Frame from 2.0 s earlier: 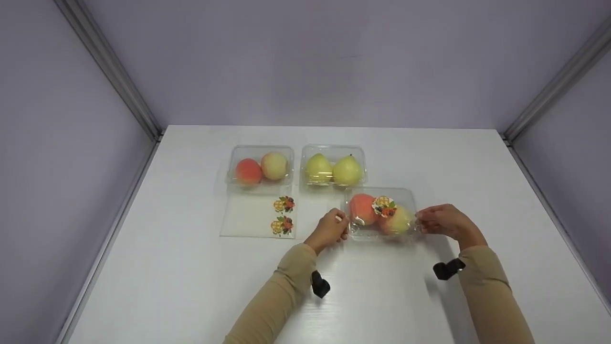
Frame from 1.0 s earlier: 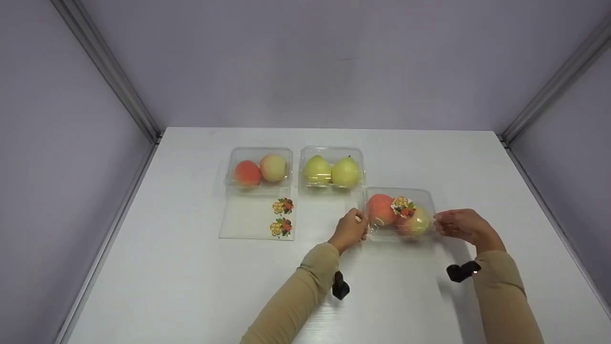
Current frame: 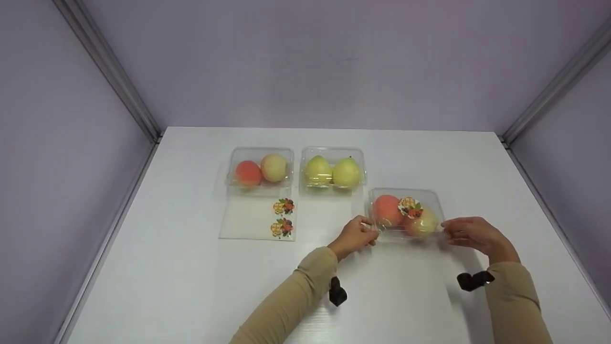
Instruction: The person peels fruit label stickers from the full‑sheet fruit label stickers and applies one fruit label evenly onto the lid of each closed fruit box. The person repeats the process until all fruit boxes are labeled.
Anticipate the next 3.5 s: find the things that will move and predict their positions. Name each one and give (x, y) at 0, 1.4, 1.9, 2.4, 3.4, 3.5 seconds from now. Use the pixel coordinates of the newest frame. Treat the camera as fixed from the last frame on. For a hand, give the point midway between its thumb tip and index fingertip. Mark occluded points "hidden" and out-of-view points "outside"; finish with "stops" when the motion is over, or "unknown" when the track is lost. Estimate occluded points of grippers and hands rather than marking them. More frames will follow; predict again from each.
clear peach box with fruit label: (407, 213) (407, 199) (408, 200) (407, 199) (408, 194) (407, 194)
left hand: (377, 227) (379, 215) (369, 221) (362, 224) (341, 219) (335, 217)
right hand: (439, 224) (440, 211) (439, 219) (433, 218) (413, 211) (412, 210)

